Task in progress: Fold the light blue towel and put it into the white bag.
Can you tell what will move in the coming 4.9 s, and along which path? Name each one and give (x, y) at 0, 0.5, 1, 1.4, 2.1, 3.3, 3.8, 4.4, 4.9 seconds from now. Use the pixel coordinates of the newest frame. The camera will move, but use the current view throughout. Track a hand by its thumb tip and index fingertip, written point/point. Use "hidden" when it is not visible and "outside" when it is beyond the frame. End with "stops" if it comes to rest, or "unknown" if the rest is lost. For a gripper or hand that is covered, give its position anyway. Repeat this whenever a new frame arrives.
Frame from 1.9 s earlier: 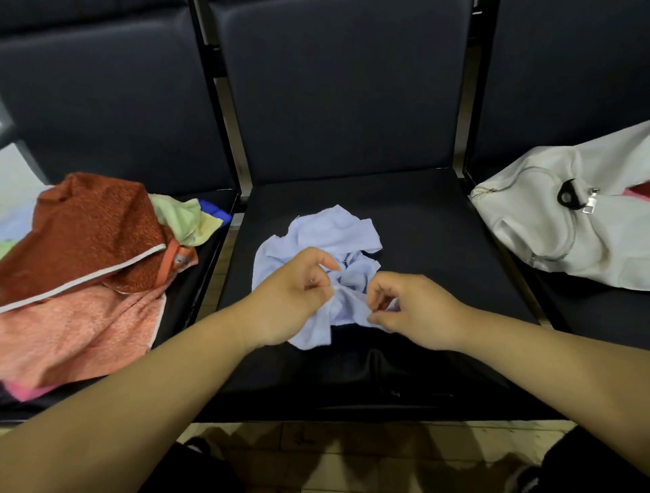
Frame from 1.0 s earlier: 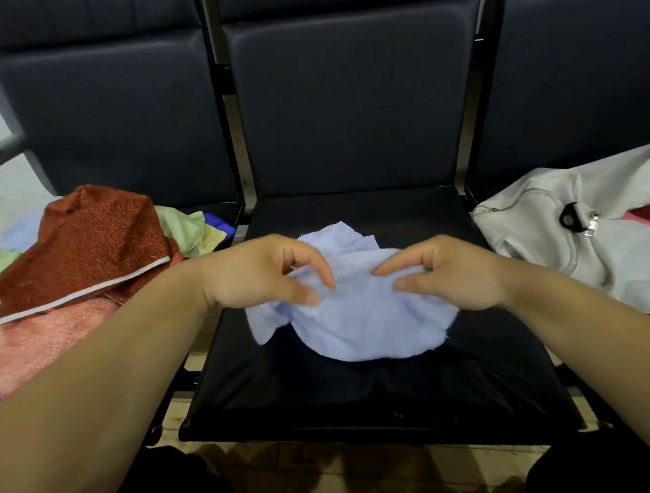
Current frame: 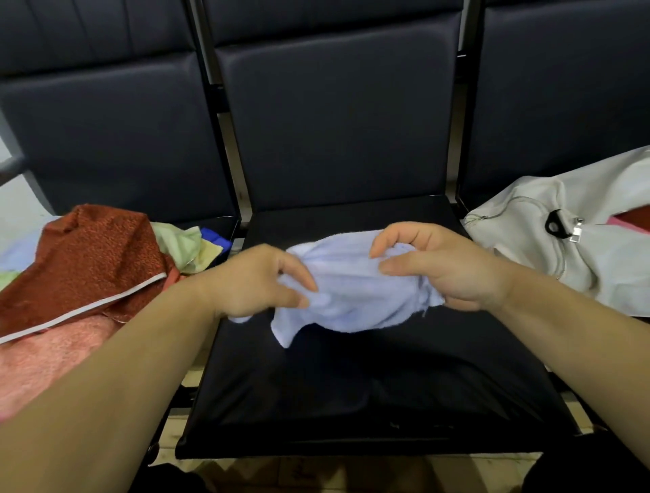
light blue towel: (350, 285) (352, 277) (364, 256) (325, 223) (319, 206) (309, 84) (325, 273) (336, 370) (330, 354)
left hand: (308, 301)/(318, 292) (326, 298)/(340, 280) (304, 158)/(320, 162) (258, 162)/(297, 151) (234, 94)/(259, 102) (236, 85)/(258, 66) (299, 314)/(308, 302) (262, 349)/(272, 353) (256, 270)/(251, 274)
right hand: (375, 271)/(372, 262) (385, 248)/(380, 249) (392, 238)/(377, 235) (407, 46)/(398, 19) outside (383, 50)/(347, 50) (384, 305)/(371, 292) (394, 329)/(386, 328) (376, 270)/(376, 262)

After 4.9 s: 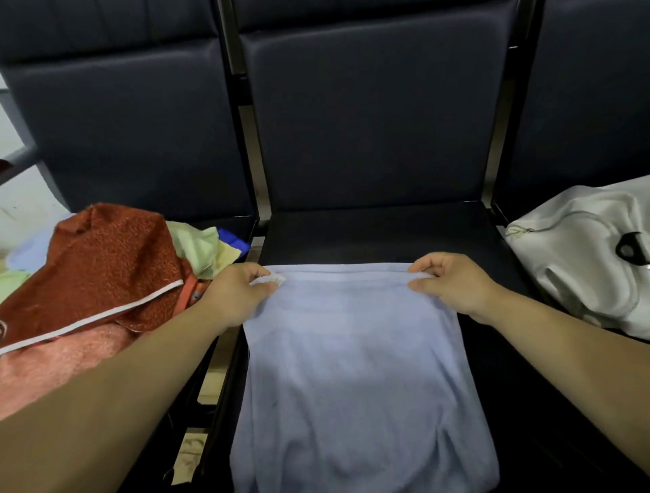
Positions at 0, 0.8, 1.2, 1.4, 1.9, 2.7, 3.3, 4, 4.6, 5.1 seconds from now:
light blue towel: (357, 376) (351, 354) (351, 352) (351, 351) (351, 350) (362, 103) (372, 328) (371, 323) stops
left hand: (278, 279)/(273, 284) (266, 260)/(268, 265) (257, 262)/(265, 266) (262, 260)/(264, 264) (263, 266)/(266, 266) (163, 23)/(167, 9) (255, 355)/(260, 355) (283, 282)/(276, 275) (273, 248)/(278, 248) (269, 240)/(273, 232)
right hand: (410, 285)/(410, 276) (415, 261)/(416, 257) (424, 263)/(419, 255) (424, 263)/(423, 253) (423, 264)/(420, 261) outside (484, 349)/(478, 341) (450, 276)/(456, 268) (456, 243)/(453, 238) (447, 241)/(446, 233)

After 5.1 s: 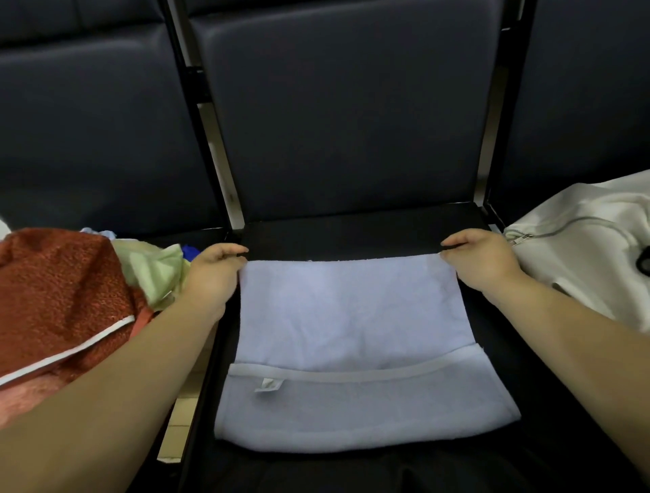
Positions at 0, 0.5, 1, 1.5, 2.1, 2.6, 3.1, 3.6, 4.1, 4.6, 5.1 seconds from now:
light blue towel: (359, 351) (359, 347) (360, 347) (362, 354) (362, 350) (356, 311) (358, 313) (364, 336) (366, 347) (370, 366) (380, 404)
left hand: (241, 259)/(246, 250) (246, 261)/(245, 256) (277, 360)/(281, 332) (259, 394)/(265, 372) (243, 340)/(246, 327) (254, 259)/(251, 245) (289, 285)/(276, 256) (357, 354)/(352, 314) (357, 454)/(360, 433) (346, 461)/(354, 437) outside/(370, 489)
right hand: (442, 251)/(441, 243) (452, 244)/(451, 246) (445, 358)/(427, 327) (463, 381)/(448, 353) (470, 321)/(471, 303) (444, 249)/(448, 237) (440, 268)/(434, 247) (440, 409)/(424, 383) (444, 440)/(426, 404) (446, 463)/(424, 417) outside/(439, 463)

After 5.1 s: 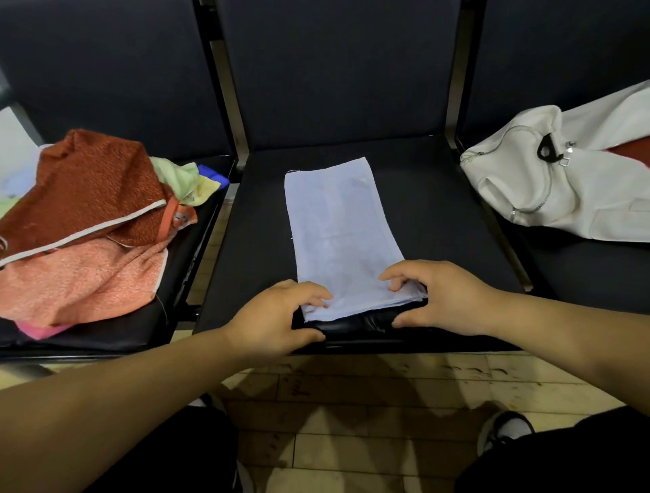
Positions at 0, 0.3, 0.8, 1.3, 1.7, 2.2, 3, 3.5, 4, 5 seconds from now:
light blue towel: (343, 242) (345, 257) (353, 254) (345, 239) (345, 245) (344, 240) (340, 233) (350, 257) (344, 256) (350, 259)
left hand: (326, 334)/(334, 295) (322, 324)/(332, 278) (301, 234)/(302, 215) (297, 190)/(293, 187) (308, 218)/(311, 196) (300, 194)/(302, 183) (320, 270)/(323, 248) (311, 271)/(317, 241) (300, 242)/(299, 217) (317, 248)/(318, 239)
right hand: (394, 325)/(381, 279) (397, 317)/(381, 285) (393, 235)/(385, 214) (365, 184)/(372, 176) (363, 221)/(352, 200) (369, 188)/(364, 173) (370, 276)/(357, 246) (380, 256)/(373, 244) (382, 246)/(375, 221) (363, 258)/(348, 254)

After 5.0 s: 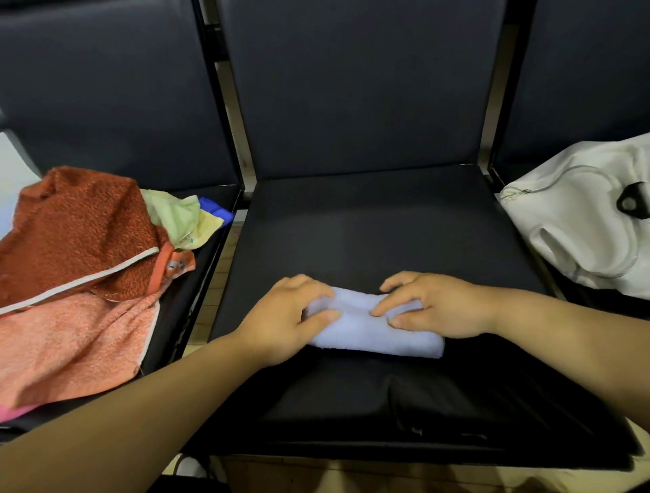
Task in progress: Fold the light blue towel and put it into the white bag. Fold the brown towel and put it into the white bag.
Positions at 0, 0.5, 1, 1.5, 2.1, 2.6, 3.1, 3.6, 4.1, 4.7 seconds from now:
light blue towel: (374, 325) (383, 337) (440, 298) outside outside outside (631, 194) (627, 192) (601, 209) outside
white zippered bag: (591, 215) (591, 215) (591, 215) (591, 215) outside outside outside outside outside outside
left hand: (334, 310)/(335, 296) (332, 324)/(341, 296) (390, 287)/(397, 252) outside outside outside outside (612, 139)/(645, 83) (602, 144)/(629, 90) (598, 153)/(589, 108)
right hand: (390, 325)/(371, 318) (377, 340)/(352, 323) (436, 295)/(414, 266) outside outside outside (647, 168)/(638, 170) (630, 194)/(610, 165) (614, 194)/(583, 175) outside

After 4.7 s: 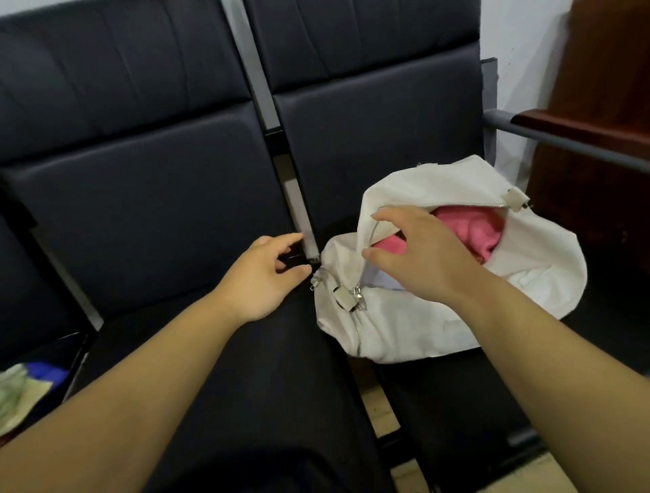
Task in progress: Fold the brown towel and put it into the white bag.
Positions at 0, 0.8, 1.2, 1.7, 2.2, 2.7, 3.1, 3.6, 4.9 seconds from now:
brown patterned towel: outside outside outside outside (154, 419) (221, 396) (169, 428) outside (132, 462)
left hand: (310, 263)/(303, 228) outside outside outside (61, 394)/(45, 368) outside/(95, 482) outside outside (64, 430)/(54, 408)
right hand: (365, 249)/(372, 213) outside outside outside (163, 320)/(173, 308) (145, 487)/(144, 449) outside/(63, 488) (37, 450)/(27, 425) (97, 393)/(81, 366)

